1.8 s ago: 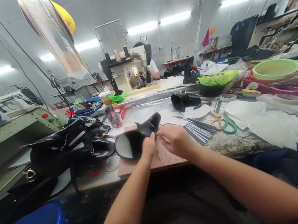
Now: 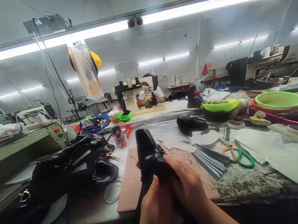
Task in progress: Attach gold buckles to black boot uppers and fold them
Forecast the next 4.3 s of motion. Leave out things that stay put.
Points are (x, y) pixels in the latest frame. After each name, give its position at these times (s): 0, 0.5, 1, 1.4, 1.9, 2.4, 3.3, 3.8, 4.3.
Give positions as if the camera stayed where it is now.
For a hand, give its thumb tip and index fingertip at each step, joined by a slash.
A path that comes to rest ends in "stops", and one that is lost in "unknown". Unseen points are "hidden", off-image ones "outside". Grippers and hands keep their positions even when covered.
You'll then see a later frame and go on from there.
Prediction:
black boot upper: (153, 163) (158, 174) (160, 174) (163, 175) (159, 176) (159, 177) (154, 175) (154, 175) hidden
black reinforcement tape strip: hidden hidden hidden hidden hidden (203, 150) (162, 176) (174, 187) (135, 180)
left hand: (157, 173)/(168, 164) (191, 206)/(188, 184) unknown
right hand: (177, 176)/(163, 159) (170, 166)/(163, 157) (200, 145)/(201, 144) (201, 148)/(203, 146) (204, 149)/(204, 148) (206, 150)/(205, 149) (165, 174)/(162, 177) (182, 176)/(183, 183) unknown

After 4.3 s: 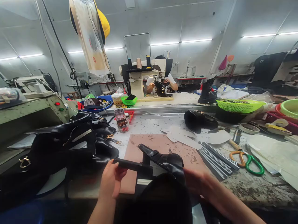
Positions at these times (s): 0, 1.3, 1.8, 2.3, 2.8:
black boot upper: hidden (162, 181) (164, 180) (166, 180) (167, 176)
left hand: (120, 164)/(118, 161) (137, 160)/(138, 166) (147, 162)/(147, 164) (158, 166)/(156, 166) (168, 173)/(164, 171)

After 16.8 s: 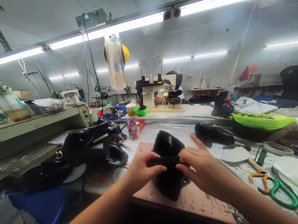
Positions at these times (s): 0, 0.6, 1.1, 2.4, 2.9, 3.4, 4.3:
black boot upper: (169, 165) (170, 165) (170, 166) (185, 190) (187, 195) (184, 201) (204, 192)
left hand: (166, 169)/(164, 164) (167, 169)/(161, 168) (165, 173)/(164, 177) (169, 180)/(170, 182) (165, 193)/(183, 184) (168, 197)/(184, 191) (197, 180)/(194, 180)
right hand: (180, 162)/(187, 170) (180, 164)/(189, 170) (177, 164)/(184, 169) (192, 182)/(195, 176) (190, 174)/(196, 179) (192, 179)/(207, 191) (214, 179)/(232, 185)

